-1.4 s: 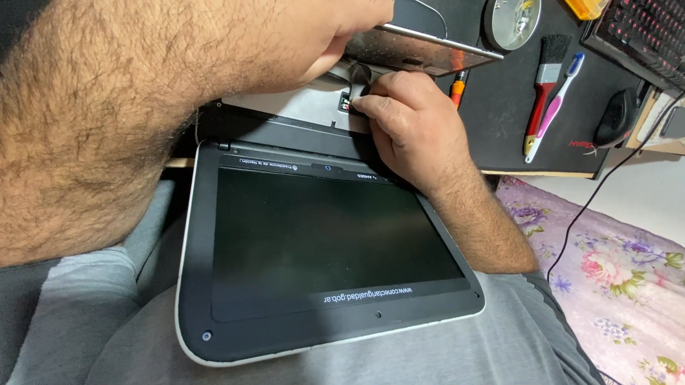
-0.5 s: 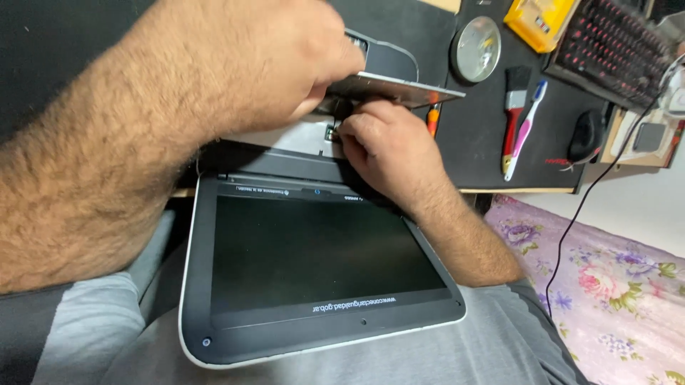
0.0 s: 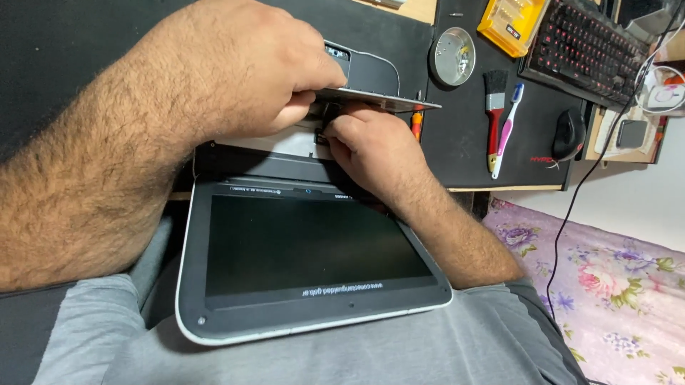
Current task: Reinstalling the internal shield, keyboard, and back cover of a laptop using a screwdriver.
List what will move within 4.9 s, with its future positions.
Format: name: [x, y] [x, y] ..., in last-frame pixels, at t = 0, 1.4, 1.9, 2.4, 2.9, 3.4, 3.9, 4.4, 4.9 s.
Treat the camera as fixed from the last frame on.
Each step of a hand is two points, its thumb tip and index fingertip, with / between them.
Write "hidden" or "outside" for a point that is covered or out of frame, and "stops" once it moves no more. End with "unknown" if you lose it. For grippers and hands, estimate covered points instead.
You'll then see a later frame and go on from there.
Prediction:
black laptop keyboard: [348, 98] [311, 129] [310, 129] [301, 143] [296, 142] [292, 146] [283, 144] [286, 145] [312, 153]
left hand: [303, 93]/[295, 101] [267, 162]/[266, 80] [281, 163]/[277, 82] [290, 174]/[313, 182] [292, 182]/[302, 157] [234, 188]/[217, 92] [266, 193]/[236, 87] [230, 132]/[209, 60] [234, 336]/[232, 228]
right hand: [335, 139]/[338, 137] [367, 172]/[385, 128] [370, 162]/[382, 132] [388, 176]/[357, 176] [338, 179]/[313, 175] [331, 184]/[307, 177] [306, 177]/[275, 146] [251, 150]/[216, 97] [456, 312]/[400, 231]

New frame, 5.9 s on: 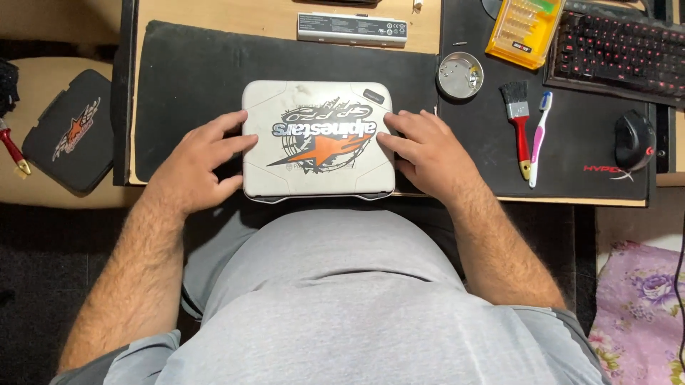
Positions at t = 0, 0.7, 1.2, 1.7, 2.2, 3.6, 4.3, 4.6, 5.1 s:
white netbook laptop: [318, 139] [320, 106] [327, 113] [342, 127] [348, 130] [352, 125] [341, 90] [337, 84] [337, 84]
orange-handled screwdriver: hidden hidden hidden [452, 137] [465, 137] [446, 180] [431, 139] [469, 101] [489, 45]
left hand: [243, 176]/[255, 138] [224, 115]/[241, 95] [279, 84]/[266, 75] [302, 89]/[285, 81] [307, 116]/[286, 90] [307, 187]/[293, 108] [301, 152]/[283, 76] [303, 147]/[281, 61] [383, 92]/[390, 70]
right hand: [399, 163]/[378, 136] [418, 114]/[405, 110] [405, 151]/[416, 121] [443, 151]/[442, 135] [470, 151]/[462, 139] [445, 160]/[447, 144] [435, 119]/[435, 106] [465, 89]/[472, 82] [492, 47]/[505, 27]

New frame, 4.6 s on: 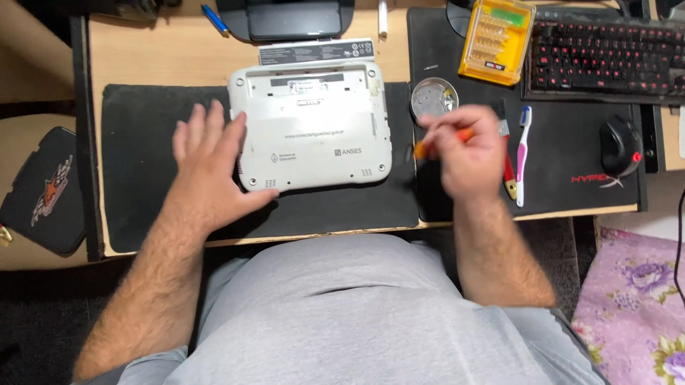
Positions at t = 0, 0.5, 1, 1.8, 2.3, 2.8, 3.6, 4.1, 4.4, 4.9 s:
orange-handled screwdriver: [441, 143] [456, 82] [445, 80] [443, 80] [443, 83] [383, 86] [375, 99] [368, 105] stops
small screw: hidden hidden hidden hidden [399, 99] [340, 112] [337, 120] stops
left hand: [276, 200]/[242, 117] [351, 140]/[356, 116] [342, 143]/[343, 133] [341, 139]/[342, 130] [343, 139]/[349, 121] [336, 131]/[338, 102] [337, 128]/[340, 123] [335, 123]/[338, 125] stops
right hand: [436, 129]/[442, 121] [460, 80]/[471, 61] [449, 76]/[457, 60] [444, 78]/[451, 63] [451, 78]/[471, 61] [394, 78]/[410, 54] [379, 96]/[396, 73] [373, 104]/[387, 84] stops

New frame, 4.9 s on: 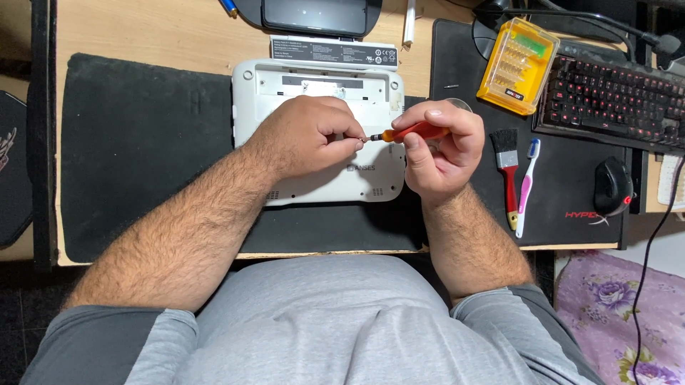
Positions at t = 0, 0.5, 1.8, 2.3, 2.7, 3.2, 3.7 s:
orange-handled screwdriver: [407, 133] [407, 135] [394, 137] [447, 150] [429, 184] [419, 183] [424, 180]
small screw: [364, 139] [363, 140] [357, 140] [400, 154] [400, 184] [401, 181] [405, 179]
left hand: [358, 140]/[363, 141] [358, 141]/[362, 145] [357, 142]/[362, 145] [347, 100]/[352, 101] [363, 127]/[355, 130] [365, 132]/[356, 129] [366, 133]/[358, 133]
right hand: [408, 134]/[431, 114] [409, 137]/[430, 118] [389, 143]/[410, 124] [453, 157]/[492, 137] [429, 192]/[448, 179] [415, 187]/[425, 178] [411, 191]/[435, 173]

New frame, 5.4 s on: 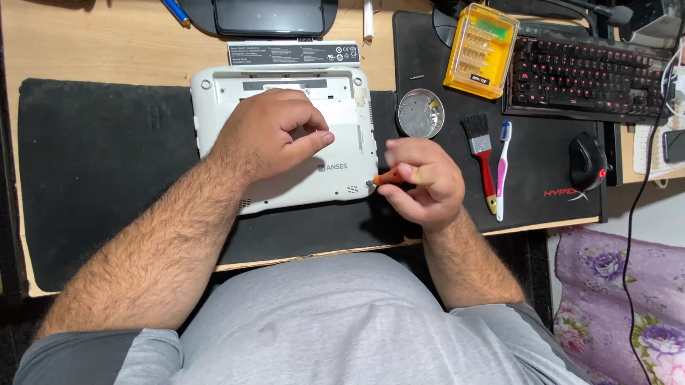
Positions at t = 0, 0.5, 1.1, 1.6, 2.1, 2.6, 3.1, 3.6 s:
orange-handled screwdriver: [391, 176] [387, 186] stops
right hand: [384, 185]/[395, 172] [378, 191]/[388, 186] [382, 191]/[387, 183] [381, 191]/[397, 188] [380, 196]/[391, 192] [378, 198]/[393, 198] [377, 190]/[400, 185] [376, 188]/[397, 188]

